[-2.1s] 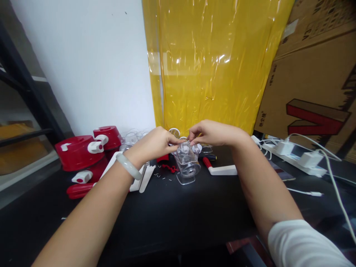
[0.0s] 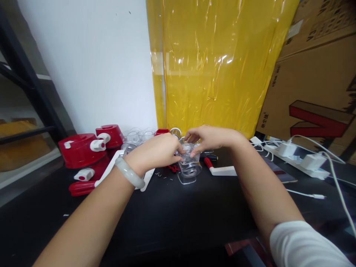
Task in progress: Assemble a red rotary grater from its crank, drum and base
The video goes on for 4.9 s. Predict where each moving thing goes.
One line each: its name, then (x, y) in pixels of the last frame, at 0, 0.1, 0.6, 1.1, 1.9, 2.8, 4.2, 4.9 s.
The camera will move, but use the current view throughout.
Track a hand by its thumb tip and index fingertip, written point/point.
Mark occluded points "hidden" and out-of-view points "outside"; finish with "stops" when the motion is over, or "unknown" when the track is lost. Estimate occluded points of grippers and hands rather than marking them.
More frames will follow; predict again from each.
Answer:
clear plastic grater housing: (189, 163) (188, 162) (185, 159) (185, 159) (184, 153) (177, 149) (181, 153) (184, 154)
black and yellow screwdriver: (211, 157) (211, 157) (211, 157) (211, 157) (208, 155) (223, 139) (224, 144) (222, 145)
left hand: (183, 159)/(182, 161) (183, 158)/(179, 161) (175, 155)/(173, 157) (179, 156)/(174, 159) (174, 153)/(178, 143) (174, 149)/(162, 138) (178, 153)/(166, 142) (184, 157)/(174, 141)
right hand: (191, 159)/(183, 142) (191, 158)/(183, 141) (194, 155)/(183, 146) (191, 154)/(186, 151) (210, 160)/(207, 154) (231, 130)/(234, 135) (236, 133)/(239, 137) (235, 131)/(236, 138)

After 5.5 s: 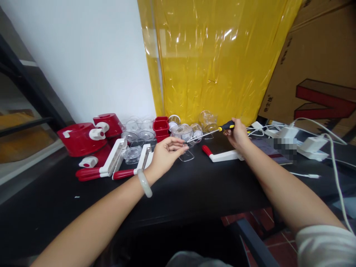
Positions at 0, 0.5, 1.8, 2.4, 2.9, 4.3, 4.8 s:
left hand: (189, 149)/(183, 143) (178, 140)/(177, 136) (167, 134)/(165, 131) stops
right hand: (231, 116)/(234, 123) (238, 113)/(238, 121) (236, 113)/(235, 122) (236, 114)/(234, 122) stops

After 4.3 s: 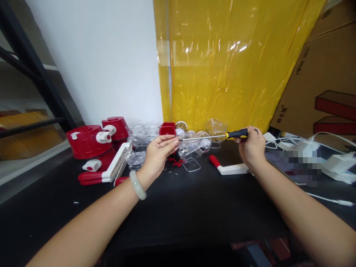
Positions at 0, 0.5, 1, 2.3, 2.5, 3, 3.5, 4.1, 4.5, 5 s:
clear plastic grater housing: (190, 149) (190, 149) (190, 149) (184, 144) (184, 145) (185, 148) (185, 149) stops
black and yellow screwdriver: (225, 135) (226, 135) (226, 136) (242, 128) (242, 129) (239, 132) stops
left hand: (178, 141)/(173, 137) (178, 141)/(171, 137) (179, 142)/(172, 136) (186, 156)/(179, 134) (183, 156)/(181, 135) (183, 159)/(185, 139) (183, 159)/(186, 140) (181, 160)/(187, 142) (181, 160)/(188, 143) (184, 160)/(187, 141)
right hand: (248, 125)/(246, 131) (249, 125)/(246, 131) (249, 125)/(247, 131) (268, 120)/(267, 128) (267, 121)/(266, 129) (265, 120)/(263, 129) stops

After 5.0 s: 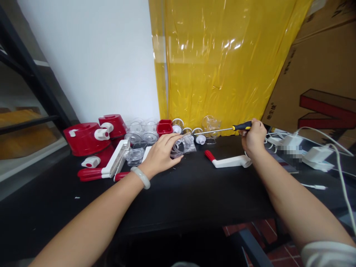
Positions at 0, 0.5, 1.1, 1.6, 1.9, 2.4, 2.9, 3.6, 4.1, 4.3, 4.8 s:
clear plastic grater housing: (184, 145) (184, 144) (183, 146) (183, 155) stops
black and yellow screwdriver: (230, 129) (229, 129) (226, 127) (221, 134) stops
right hand: (253, 116)/(252, 125) (252, 117)/(250, 126) (251, 120)/(247, 121) (237, 123)/(237, 126) (240, 122)/(235, 127) (238, 124)/(235, 127) (241, 126)/(233, 128) (240, 125)/(233, 128) (238, 123)/(233, 129) (240, 125)/(233, 128) (237, 123)/(233, 128)

